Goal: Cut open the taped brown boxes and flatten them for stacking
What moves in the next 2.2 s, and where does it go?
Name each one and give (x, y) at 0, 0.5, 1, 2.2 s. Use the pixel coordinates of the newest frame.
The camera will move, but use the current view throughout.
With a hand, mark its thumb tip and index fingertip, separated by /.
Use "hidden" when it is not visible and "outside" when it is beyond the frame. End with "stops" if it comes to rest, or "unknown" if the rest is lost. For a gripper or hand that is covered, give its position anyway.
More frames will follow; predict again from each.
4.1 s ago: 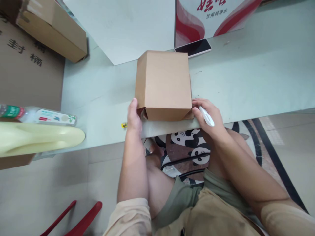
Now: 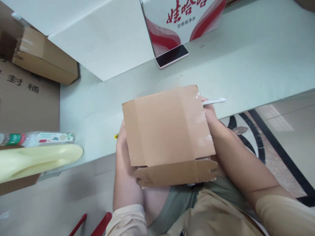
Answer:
brown cardboard box: (170, 134) (162, 128) (143, 102) hidden
right hand: (188, 104)/(193, 107) (185, 103)/(187, 106) (199, 93)/(191, 99) unknown

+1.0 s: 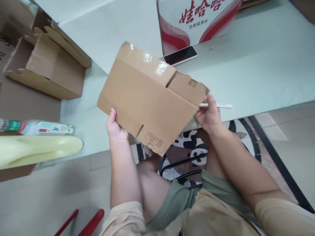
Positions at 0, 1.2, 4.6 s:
brown cardboard box: (48, 68) (48, 68) (163, 115)
left hand: (114, 107)/(120, 104) (113, 104)/(127, 102) (114, 109)/(130, 113)

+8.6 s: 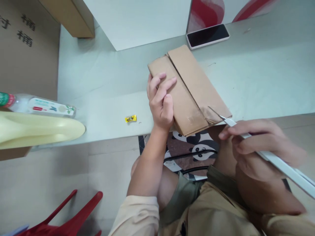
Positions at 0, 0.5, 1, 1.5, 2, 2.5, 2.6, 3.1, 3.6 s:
brown cardboard box: (190, 90) (189, 90) (189, 89) (190, 89) (189, 89) (184, 88) (174, 89) (181, 83) (196, 81)
white utility knife: (268, 155) (249, 170) (234, 164) (247, 167) (237, 160) (252, 123) (247, 123) (225, 114) (232, 119)
left hand: (169, 96)/(176, 80) (168, 96)/(176, 80) (169, 96)/(177, 82) (168, 96)/(176, 80) (168, 96)/(175, 80) (163, 88)/(167, 81) (151, 85)/(156, 81) (152, 88)/(148, 90) (143, 87)/(153, 85)
right hand: (229, 140)/(234, 156) (216, 146)/(220, 161) (209, 144)/(218, 158) (214, 153)/(229, 165) (208, 148)/(221, 155) (229, 115)/(232, 112) (235, 110)/(228, 106) (219, 116)/(214, 115) (215, 117)/(216, 106)

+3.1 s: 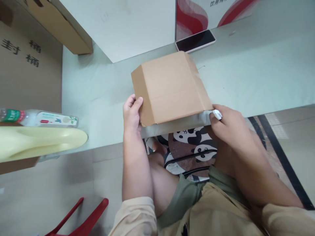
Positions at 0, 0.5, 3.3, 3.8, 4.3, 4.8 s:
brown cardboard box: (171, 88) (182, 87) (185, 84) (193, 86) outside hidden
white utility knife: (216, 114) (220, 119) (234, 109) (259, 104) outside hidden
left hand: (144, 96)/(141, 97) (134, 96)/(145, 93) (148, 99)/(145, 91) (144, 102)/(137, 89) (138, 97)/(145, 97) (144, 94)/(150, 96)
right hand: (211, 116)/(206, 116) (204, 118)/(205, 108) (233, 97)/(218, 92) (231, 106)/(228, 100) unknown

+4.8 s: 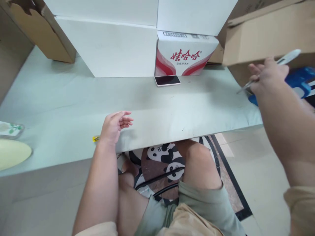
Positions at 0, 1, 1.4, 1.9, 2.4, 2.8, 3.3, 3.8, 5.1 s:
brown cardboard box: (268, 36) (209, 62) (209, 62) (209, 62) (209, 62) hidden hidden hidden hidden
brown cardboard box: (47, 31) (47, 31) (47, 31) (47, 31) (47, 31) (47, 31) (47, 31) hidden (61, 95)
brown cardboard box: hidden hidden (6, 65) (6, 65) (6, 65) (6, 65) (6, 65) (6, 65) outside
white utility knife: (276, 67) (148, 124) (147, 124) (145, 125) (119, 110) (62, 71) hidden hidden outside
left hand: (124, 112)/(129, 114) (105, 118)/(114, 120) (108, 121)/(106, 120) (91, 126)/(84, 127) (71, 123)/(67, 125) (39, 139)/(40, 142) (38, 134)/(50, 137) (35, 137)/(48, 139) (33, 136)/(44, 140)
right hand: (264, 61)/(261, 68) (142, 127)/(143, 122) (142, 128)/(143, 124) (143, 128)/(144, 125) (118, 112)/(113, 111) (58, 76)/(59, 77) unknown

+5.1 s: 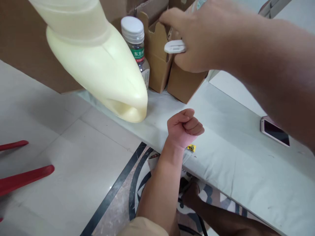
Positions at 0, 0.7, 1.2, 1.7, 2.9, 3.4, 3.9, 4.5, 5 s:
brown cardboard box: (188, 79) (246, 73) (266, 73) (252, 85) stops
brown cardboard box: (158, 52) (204, 73) (259, 115) (275, 136) outside outside outside (297, 190) (292, 181)
white utility knife: (176, 47) (277, 73) outside outside outside outside outside outside outside
left hand: (190, 118)/(181, 120) (195, 122)/(184, 129) (200, 108)/(200, 129) (242, 113)/(242, 111) outside unknown
right hand: (180, 55)/(175, 27) (257, 95)/(263, 90) outside (302, 185)/outside outside outside outside outside outside

